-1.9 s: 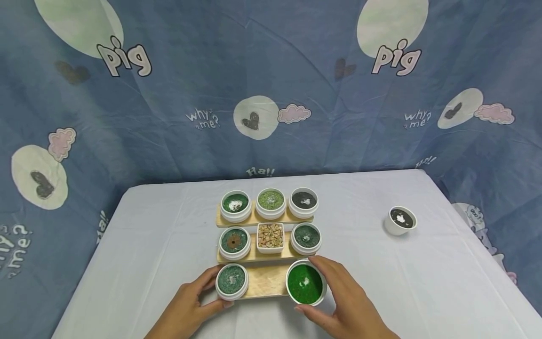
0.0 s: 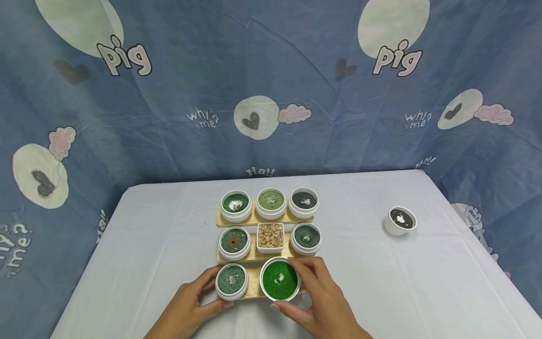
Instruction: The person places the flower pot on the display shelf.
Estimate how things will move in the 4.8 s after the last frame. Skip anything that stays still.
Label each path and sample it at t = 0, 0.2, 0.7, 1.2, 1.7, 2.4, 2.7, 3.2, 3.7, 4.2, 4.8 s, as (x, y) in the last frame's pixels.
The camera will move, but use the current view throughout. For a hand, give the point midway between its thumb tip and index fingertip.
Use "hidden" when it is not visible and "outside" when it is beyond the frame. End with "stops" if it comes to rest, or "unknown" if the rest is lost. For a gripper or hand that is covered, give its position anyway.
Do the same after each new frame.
right hand: (270, 280) (268, 279) (267, 276) (271, 277) (287, 282) (319, 278) (333, 270) (356, 256) (377, 241) (389, 229) (388, 221)

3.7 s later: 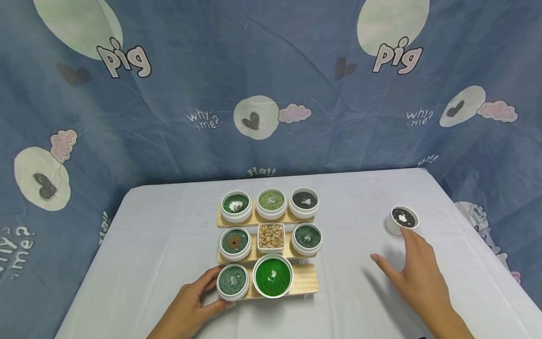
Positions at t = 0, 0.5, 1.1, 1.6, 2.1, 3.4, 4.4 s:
small white pot with black filling: (403, 219) (403, 219) (403, 219) (401, 219) (401, 218) (352, 253) (323, 274)
right hand: (378, 241) (391, 229) (390, 221) (394, 218) (395, 218) (342, 252) (311, 273)

